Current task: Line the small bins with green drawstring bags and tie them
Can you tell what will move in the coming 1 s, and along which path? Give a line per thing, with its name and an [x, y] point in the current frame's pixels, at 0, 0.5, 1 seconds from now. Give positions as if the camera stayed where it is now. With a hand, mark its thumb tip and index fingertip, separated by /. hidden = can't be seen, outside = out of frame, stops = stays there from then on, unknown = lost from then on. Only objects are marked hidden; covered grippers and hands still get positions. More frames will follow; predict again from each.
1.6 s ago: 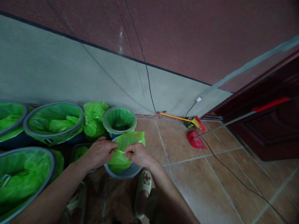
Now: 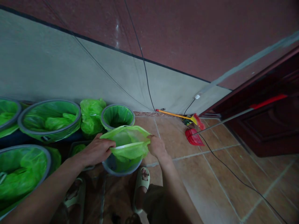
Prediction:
green drawstring bag: [126, 146] [120, 143] [124, 146]
left hand: [109, 150]/[113, 154] [116, 151]/[118, 155] [105, 152]/[108, 157]
right hand: [148, 144]/[145, 140] [127, 150]/[123, 151] [142, 149]/[139, 147]

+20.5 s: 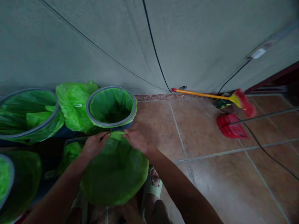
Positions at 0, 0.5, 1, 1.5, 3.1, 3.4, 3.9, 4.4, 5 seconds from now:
green drawstring bag: [115, 169] [116, 167] [121, 159] [119, 171] [121, 171] [116, 175] [119, 176] [116, 166] [117, 168]
small round blue-grey bin: [115, 173] [116, 170] [121, 163] [119, 173] [122, 174] [117, 178] [120, 178] [118, 169] [119, 170]
left hand: [108, 135]/[110, 134] [109, 142]/[107, 129] [109, 132]/[109, 130] [111, 140]/[111, 136] [116, 142]/[117, 135] [107, 138]/[104, 130] [118, 142]/[120, 138] [111, 140]/[108, 127] [112, 137]/[113, 132]

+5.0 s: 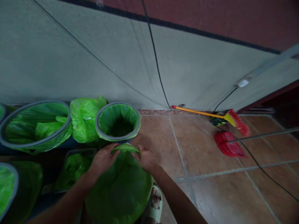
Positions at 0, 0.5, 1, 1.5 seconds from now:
green drawstring bag: [120, 183] [120, 177] [116, 184] [106, 195]
left hand: [117, 150]/[117, 144] [94, 142]/[96, 140] [85, 166]/[91, 161] [63, 176]/[71, 165]
right hand: [135, 151]/[138, 145] [135, 127]/[140, 127] [134, 128]/[138, 132] [118, 151]/[121, 147]

